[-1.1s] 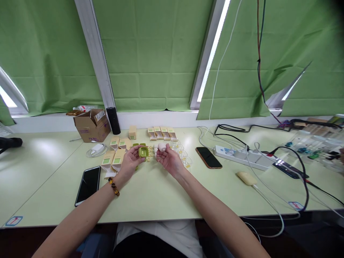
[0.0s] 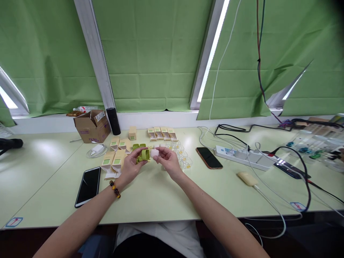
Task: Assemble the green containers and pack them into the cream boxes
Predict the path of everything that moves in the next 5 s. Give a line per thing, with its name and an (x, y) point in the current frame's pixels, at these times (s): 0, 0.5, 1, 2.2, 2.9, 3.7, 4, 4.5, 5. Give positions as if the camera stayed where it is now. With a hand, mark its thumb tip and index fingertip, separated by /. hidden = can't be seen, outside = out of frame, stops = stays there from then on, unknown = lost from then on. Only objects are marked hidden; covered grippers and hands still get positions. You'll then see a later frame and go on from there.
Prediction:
white rounded insert: (154, 153) (153, 156) (154, 156) (153, 156) (149, 153) (150, 158) stops
left hand: (149, 161)/(147, 149) (149, 162)/(148, 150) (150, 163)/(149, 152) (149, 162)/(148, 151) (147, 158)/(146, 146) (149, 158)/(153, 153) stops
right hand: (153, 156)/(155, 150) (153, 157)/(151, 154) (153, 156)/(150, 156) (151, 158)/(150, 154) (154, 154)/(151, 157) (151, 161)/(148, 154) (150, 162)/(146, 155) (152, 161)/(147, 153) (150, 162)/(148, 151)

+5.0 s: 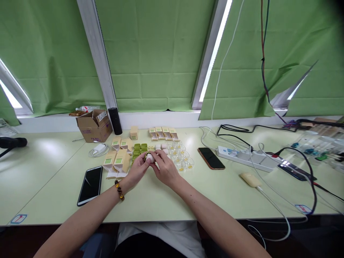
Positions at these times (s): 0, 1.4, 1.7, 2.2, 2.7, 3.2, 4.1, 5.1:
green container lid with ring: (147, 156) (145, 152) (148, 154) (154, 155) (152, 158) (147, 153) (141, 154) (140, 148)
white rounded insert: (150, 158) hidden hidden (155, 159) (156, 159) (151, 155) (145, 153) (143, 149)
clear container cup with yellow label: hidden hidden hidden hidden hidden (178, 165) (154, 152) (158, 151)
left hand: (151, 159)/(154, 152) (147, 158)/(142, 146) (150, 161)/(146, 149) (148, 159)/(147, 148) (152, 163)/(153, 152) (148, 157)/(148, 148) (140, 152)/(144, 150) (138, 151)/(139, 144)
right hand: (152, 162)/(149, 151) (166, 154)/(163, 151) (164, 157)/(160, 151) (159, 154)/(154, 154) (158, 150)/(156, 153) (185, 167)/(180, 167) (158, 149)/(158, 147) (154, 156)/(157, 143)

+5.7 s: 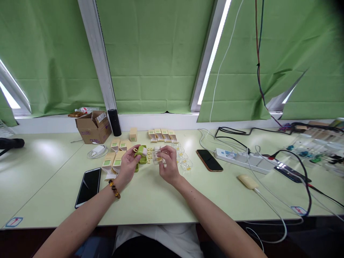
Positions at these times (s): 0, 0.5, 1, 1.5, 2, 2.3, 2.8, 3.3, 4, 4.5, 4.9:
green container lid with ring: (141, 150) (140, 150) (143, 151) (145, 153) (146, 153) (147, 153) (149, 153) (150, 153) (149, 154) (150, 153) (145, 154)
clear container cup with yellow label: (158, 156) (156, 154) (152, 157) (151, 158) (150, 158) (150, 157) (151, 156) (151, 156) (150, 157) stops
left hand: (142, 155)/(139, 146) (141, 155)/(139, 145) (144, 156)/(142, 147) (145, 158)/(143, 148) (144, 157)/(143, 149) (144, 157)/(143, 146) (148, 160)/(146, 151) (147, 160)/(147, 150) (145, 160)/(147, 150) (148, 162)/(144, 150) (145, 159)/(143, 150)
right hand: (160, 161)/(157, 155) (162, 150)/(159, 149) (155, 154)/(153, 154) (154, 156)/(152, 154) (152, 158)/(152, 156) (152, 158)/(153, 155) (153, 159)/(154, 152) (153, 160)/(152, 149) (150, 164)/(152, 149) (150, 163)/(153, 151) (149, 164)/(152, 148)

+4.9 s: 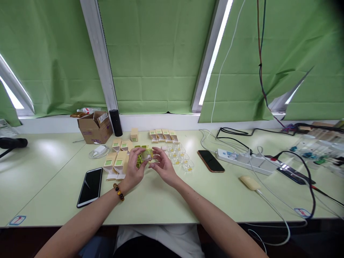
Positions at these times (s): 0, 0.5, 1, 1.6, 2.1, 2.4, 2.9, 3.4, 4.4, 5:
green container lid with ring: (147, 154) (151, 153) (155, 152) (149, 156) (152, 165) (155, 171) stops
clear container cup with yellow label: (149, 156) (152, 158) (156, 156) (151, 158) (152, 168) (155, 175) stops
cream box with green label: (153, 135) (153, 135) (153, 135) (153, 135) (153, 135) (153, 135) (153, 135) (153, 134) (148, 127) (165, 142)
left hand: (146, 159)/(145, 150) (151, 164)/(148, 150) (150, 162)/(145, 150) (151, 160)/(146, 149) (154, 171)/(156, 158) (156, 178)/(162, 165) (150, 160)/(154, 153) (158, 147)/(156, 144) (146, 140)/(152, 133) (147, 166)/(155, 163)
right hand: (150, 164)/(153, 149) (158, 155)/(156, 151) (158, 157)/(157, 151) (151, 161)/(156, 150) (170, 150)/(170, 144) (173, 149)/(173, 142) (177, 145)/(178, 140) (175, 146)/(175, 142) (167, 146)/(168, 143) (167, 145)/(165, 141)

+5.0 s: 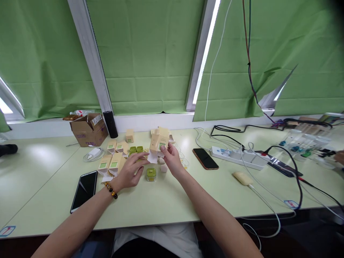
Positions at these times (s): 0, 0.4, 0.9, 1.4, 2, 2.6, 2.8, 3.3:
cream box with green label: (159, 142) (150, 150) (146, 149) (141, 154) (143, 162) (153, 145) (150, 148) (148, 149)
left hand: (142, 167)/(150, 163) (146, 163)/(139, 151) (146, 161)/(141, 149) (143, 163)/(137, 151) (138, 165)/(139, 163) (140, 168)/(135, 154) (136, 162)/(139, 151) (139, 164)/(145, 154)
right hand: (161, 146)/(160, 141) (155, 153)/(152, 146) (148, 160)/(152, 148) (152, 160)/(156, 145) (152, 164)/(152, 152) (156, 154)/(154, 148) (157, 150)/(157, 146) unknown

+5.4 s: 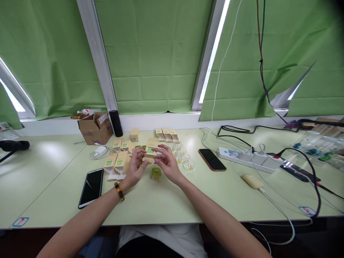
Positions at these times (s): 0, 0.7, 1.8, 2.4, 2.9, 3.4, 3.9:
green container lid with ring: (156, 171) (156, 171) (156, 171) (156, 171) (156, 171) (160, 159) (165, 153)
clear container cup with yellow label: (156, 176) (156, 176) (156, 176) (156, 176) (156, 176) (160, 165) (164, 157)
cream box with green label: (152, 150) (151, 149) (150, 150) (146, 149) (140, 149) (148, 158) (156, 168)
left hand: (147, 161)/(146, 153) (147, 159)/(144, 151) (149, 161)/(146, 150) (147, 158)/(139, 145) (142, 155)/(132, 142) unknown
right hand: (155, 159)/(153, 150) (152, 162)/(152, 151) (154, 161)/(151, 153) (154, 169)/(143, 160) (157, 173)/(156, 165) (159, 162)/(158, 160) (167, 152)/(162, 149)

